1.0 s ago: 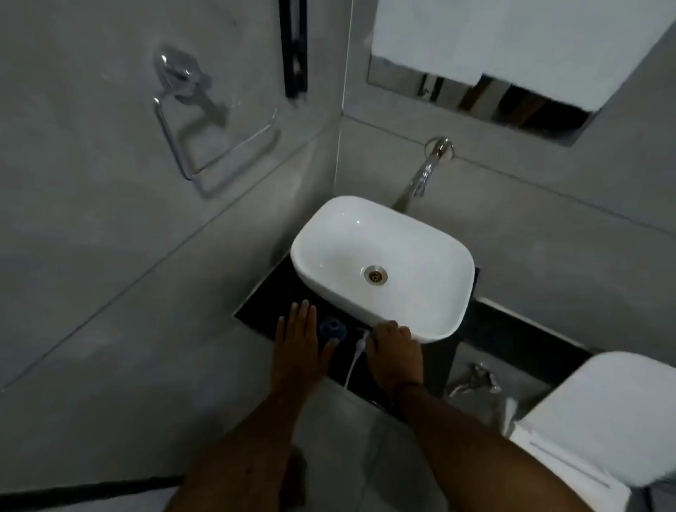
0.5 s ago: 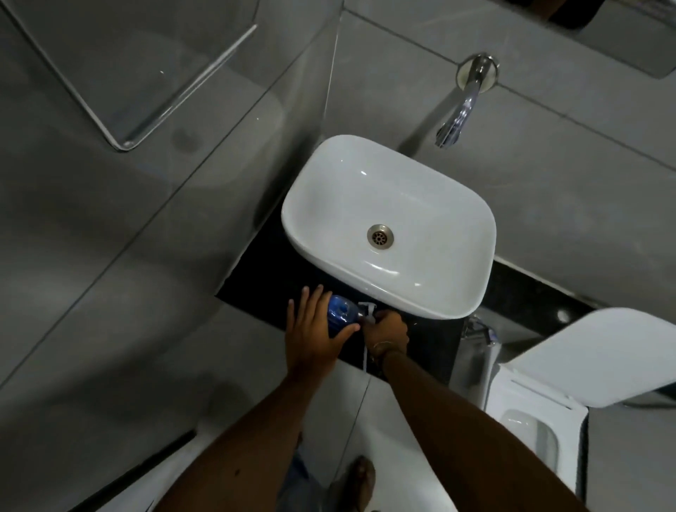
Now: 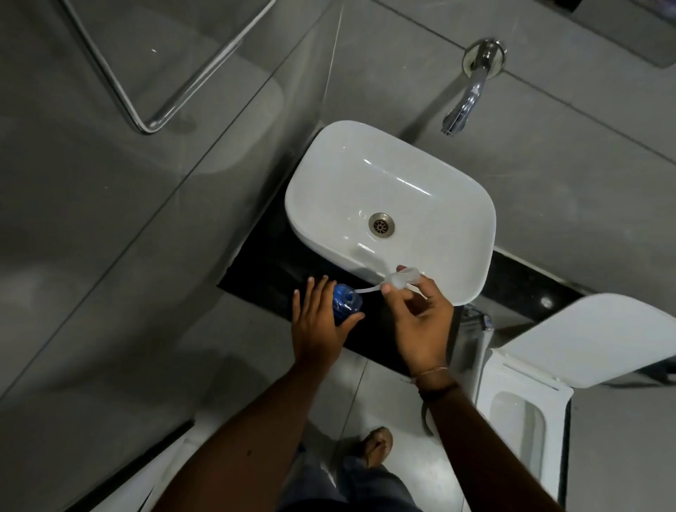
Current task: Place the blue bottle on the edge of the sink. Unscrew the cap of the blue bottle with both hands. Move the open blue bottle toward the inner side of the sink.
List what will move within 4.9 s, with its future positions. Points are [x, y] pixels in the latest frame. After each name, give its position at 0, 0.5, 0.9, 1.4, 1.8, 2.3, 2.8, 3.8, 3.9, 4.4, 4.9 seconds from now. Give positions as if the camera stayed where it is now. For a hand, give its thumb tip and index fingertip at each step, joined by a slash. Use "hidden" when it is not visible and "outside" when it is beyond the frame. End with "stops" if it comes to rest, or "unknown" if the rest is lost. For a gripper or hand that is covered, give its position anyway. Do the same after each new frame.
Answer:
blue bottle: [344, 302] [343, 302] [346, 302] [346, 302] [346, 302] [341, 306] [343, 305] [344, 304] [345, 302] [280, 257] [269, 257]
white pump cap with tube: [399, 280] [354, 294] [350, 292] [351, 295] [350, 295] [349, 293] [348, 296] [351, 296] [350, 295] [282, 248] [270, 247]
left hand: [360, 313]/[330, 284] [350, 309]/[330, 284] [342, 308]/[329, 286] [349, 308]/[329, 285] [344, 311]/[329, 284] [339, 309]/[331, 286] [359, 313]/[330, 286] [358, 314]/[330, 282] [356, 314]/[329, 281] [292, 267]/[262, 239] [285, 267]/[250, 236]
right hand: [386, 286]/[395, 273] [345, 303]/[348, 289] [335, 325]/[351, 287] [340, 322]/[360, 297] [343, 318]/[349, 281] [334, 291]/[348, 295] [344, 298]/[338, 290] [364, 308]/[353, 300] [359, 309]/[351, 301] [294, 253]/[284, 254] [284, 258]/[283, 254]

